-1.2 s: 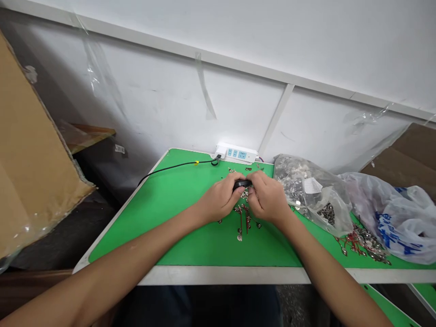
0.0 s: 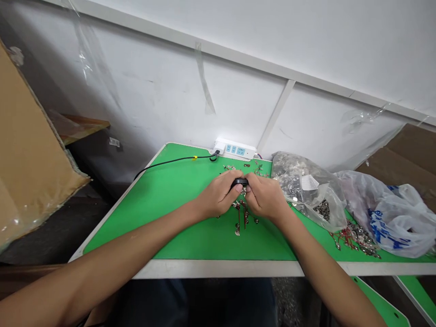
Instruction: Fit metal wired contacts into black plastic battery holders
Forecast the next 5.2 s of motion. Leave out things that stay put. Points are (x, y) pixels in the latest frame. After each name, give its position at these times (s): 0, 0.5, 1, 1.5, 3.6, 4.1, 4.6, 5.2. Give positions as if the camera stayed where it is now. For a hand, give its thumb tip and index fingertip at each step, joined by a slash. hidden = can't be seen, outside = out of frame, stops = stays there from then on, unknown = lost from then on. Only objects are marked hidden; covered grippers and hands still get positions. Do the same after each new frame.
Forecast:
black plastic battery holder: (240, 183) (242, 182) (227, 170) (225, 163) (227, 175) (229, 177) (233, 172) (274, 182)
left hand: (241, 187)/(245, 182) (241, 188)/(246, 180) (225, 161)/(231, 155) (210, 149)/(217, 150) (219, 164)/(217, 167) (220, 165)/(218, 167) (221, 164)/(221, 167) (208, 155)/(234, 169)
right hand: (247, 188)/(246, 189) (245, 189)/(244, 187) (224, 200)/(234, 176) (237, 188)/(240, 165) unknown

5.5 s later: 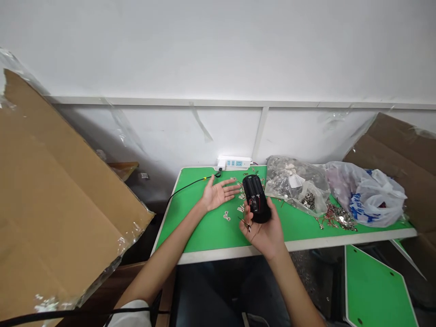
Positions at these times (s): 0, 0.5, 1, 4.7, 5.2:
black plastic battery holder: (256, 198) (249, 219) (261, 245) hidden hidden
right hand: (266, 199)/(248, 201) (251, 242)/(261, 209) (282, 257)/(255, 231) unknown

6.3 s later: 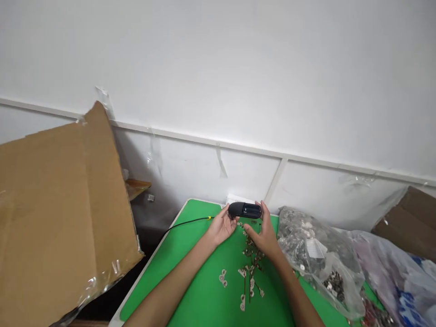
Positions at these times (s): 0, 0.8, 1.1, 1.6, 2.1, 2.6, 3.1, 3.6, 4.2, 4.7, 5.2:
black plastic battery holder: (245, 211) (248, 219) (241, 218) (235, 209) (230, 205) (226, 203) (226, 203) (234, 209) (236, 212) (238, 213) (248, 201)
small metal contact plate: (223, 274) (223, 274) (223, 274) (223, 274) (223, 274) (225, 275) (237, 240) (244, 231) (245, 230) hidden hidden
left hand: (231, 205)/(236, 206) (244, 226)/(244, 205) (237, 221)/(242, 208) (230, 213)/(236, 200) (224, 209)/(234, 200) (221, 208)/(234, 203) (223, 210)/(232, 208) (237, 224)/(243, 225) (239, 226)/(243, 228) (241, 229)/(246, 231) (238, 218)/(241, 204)
right hand: (248, 225)/(263, 202) (245, 229)/(254, 212) (247, 226)/(254, 210) (251, 222)/(253, 221) (234, 268)/(230, 262) (227, 273)/(223, 274) (239, 239)/(237, 239) (244, 227)/(248, 223) (243, 229)/(249, 223) (241, 232)/(247, 226) (250, 219)/(251, 213)

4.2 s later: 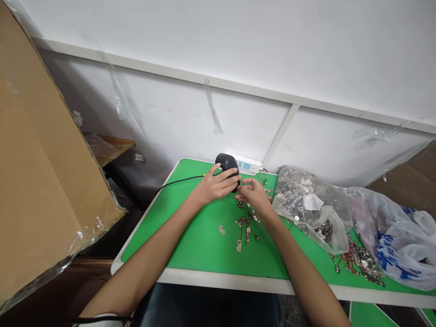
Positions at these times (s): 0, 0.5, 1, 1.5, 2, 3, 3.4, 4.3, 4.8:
black plastic battery holder: (228, 171) (231, 172) (243, 159) (240, 161) (237, 163) (239, 164) (240, 164) (241, 168) (241, 168)
left hand: (232, 185)/(235, 187) (234, 187)/(239, 190) (230, 177)/(234, 161) (240, 189)/(241, 176) (237, 190)/(238, 178) (236, 189)/(238, 178) (233, 186)/(238, 178) (237, 192)/(239, 177) (235, 190)/(241, 174)
right hand: (236, 187)/(243, 182) (234, 191)/(241, 185) (244, 177)/(245, 172) (243, 178)/(244, 172) (237, 180)/(239, 175) (237, 181)/(236, 177) (244, 190)/(241, 185) (241, 193)/(238, 189) (240, 192)/(240, 188)

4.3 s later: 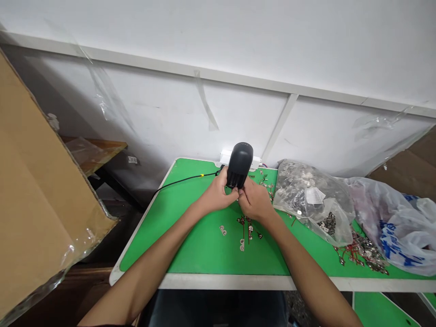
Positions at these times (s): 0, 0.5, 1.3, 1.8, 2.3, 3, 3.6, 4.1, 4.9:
black plastic battery holder: (239, 165) (239, 165) (238, 166) (238, 167) (239, 166) (235, 157) (226, 151) (228, 155) (231, 168)
left hand: (237, 190)/(239, 175) (234, 189)/(240, 172) (235, 190)/(236, 180) (236, 189)/(236, 180) (236, 185)/(241, 171) (237, 171)/(239, 165) (232, 166)/(228, 160) (235, 172)/(229, 162) (231, 176)/(232, 171)
right hand: (241, 191)/(237, 187) (240, 190)/(239, 185) (239, 189)/(238, 186) (239, 189)/(237, 187) (239, 184)/(238, 188) (254, 180)/(253, 180) (242, 188)/(243, 187) (244, 186)/(247, 185) (262, 188)/(258, 189)

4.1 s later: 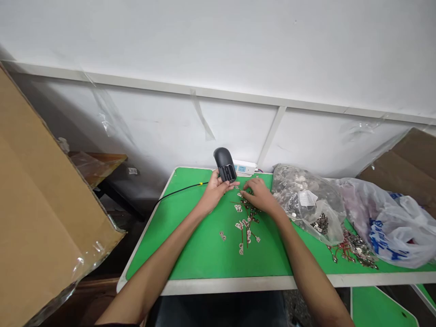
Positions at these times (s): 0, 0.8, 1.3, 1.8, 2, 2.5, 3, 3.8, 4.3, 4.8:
black plastic battery holder: (225, 164) (228, 177) (230, 178) (224, 177) (227, 179) (230, 179) (234, 181) (235, 182) stops
metal contact with wire: hidden hidden hidden hidden (245, 194) (254, 176) (239, 183) stops
left hand: (233, 181)/(227, 171) (228, 184)/(230, 179) (238, 183)/(233, 187) (222, 177)/(236, 180) (222, 177)/(239, 181) (227, 178)/(238, 187) (230, 179)/(235, 190) (232, 180)/(236, 189) (237, 183)/(236, 175) (228, 180)/(237, 174)
right hand: (242, 193)/(244, 191) (258, 194)/(256, 194) (260, 203)/(259, 204) (246, 197)/(248, 199) (246, 196)/(245, 198) (257, 175)/(261, 167) (242, 186)/(239, 182) stops

